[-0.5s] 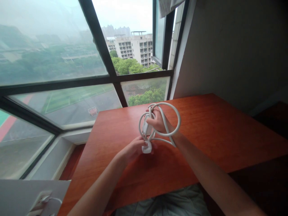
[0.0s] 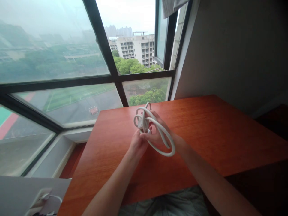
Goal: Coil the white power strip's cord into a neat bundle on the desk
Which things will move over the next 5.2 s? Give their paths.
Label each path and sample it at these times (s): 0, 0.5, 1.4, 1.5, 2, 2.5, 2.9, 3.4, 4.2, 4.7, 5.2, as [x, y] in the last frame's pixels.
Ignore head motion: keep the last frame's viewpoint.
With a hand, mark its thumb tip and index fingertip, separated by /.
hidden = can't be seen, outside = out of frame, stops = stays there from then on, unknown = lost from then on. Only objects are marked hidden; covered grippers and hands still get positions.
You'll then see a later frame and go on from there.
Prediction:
white power strip with cord: [144, 125] [145, 133] [146, 132] [146, 132] [149, 132] [147, 133] [148, 136] [145, 135] [147, 135] [146, 136] [147, 137]
right hand: [144, 135]/[142, 117] [159, 126]/[153, 127] [155, 130]/[156, 132] [154, 129]/[156, 132] [155, 127]/[154, 127] [152, 116]/[149, 115] [137, 128]/[136, 121] [142, 121]/[142, 119] [148, 118]/[154, 121] [171, 113]/[174, 116] [155, 142]/[159, 148]

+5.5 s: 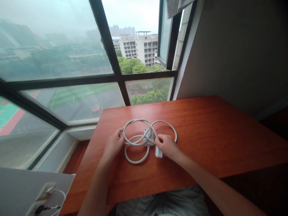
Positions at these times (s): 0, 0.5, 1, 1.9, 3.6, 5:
white power strip with cord: [149, 136] [149, 137] [146, 133] [138, 122] [132, 124] [139, 120]
left hand: [126, 135]/[126, 134] [143, 151]/[140, 153] [142, 141]/[141, 140] [130, 133]/[137, 132] unknown
right hand: [157, 139]/[160, 145] [156, 140]/[156, 142] [155, 137]/[152, 137] [154, 143]/[148, 141] [164, 128]/[161, 131] [185, 119]/[183, 114]

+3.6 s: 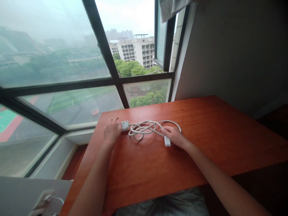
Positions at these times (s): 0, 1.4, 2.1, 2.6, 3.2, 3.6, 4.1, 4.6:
white power strip with cord: [130, 127] [137, 123] [136, 123] [135, 122] [146, 122] [146, 128] [144, 125] [143, 125]
right hand: [163, 130]/[160, 133] [183, 121]/[181, 115] [177, 111]/[177, 110] [174, 100]/[173, 109] [149, 131]/[148, 129] [151, 130]/[150, 126] [151, 129]/[147, 119] [144, 139]/[136, 136]

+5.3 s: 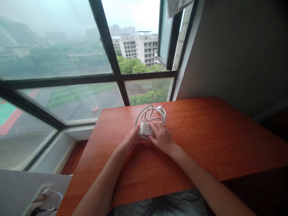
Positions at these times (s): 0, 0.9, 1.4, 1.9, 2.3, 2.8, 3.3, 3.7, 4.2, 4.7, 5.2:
white power strip with cord: [147, 127] [144, 136] [146, 134] [143, 135] [144, 135] [146, 135] [142, 134] [133, 121] stops
left hand: [139, 124]/[147, 127] [135, 126]/[135, 131] [146, 140]/[146, 120] [141, 136]/[139, 120] [142, 137]/[140, 120] [144, 138]/[144, 121] [141, 135]/[137, 123] [128, 120]/[122, 114] [151, 134]/[152, 131] [159, 141]/[161, 140] [159, 142]/[163, 140]
right hand: [150, 135]/[148, 123] [163, 133]/[159, 131] [165, 123]/[167, 124] [166, 124]/[165, 121] [161, 124]/[155, 123] [155, 126]/[153, 123] [167, 125]/[166, 124] [153, 125]/[156, 128] [164, 120]/[163, 126] [161, 135]/[159, 136] [161, 138]/[154, 134]

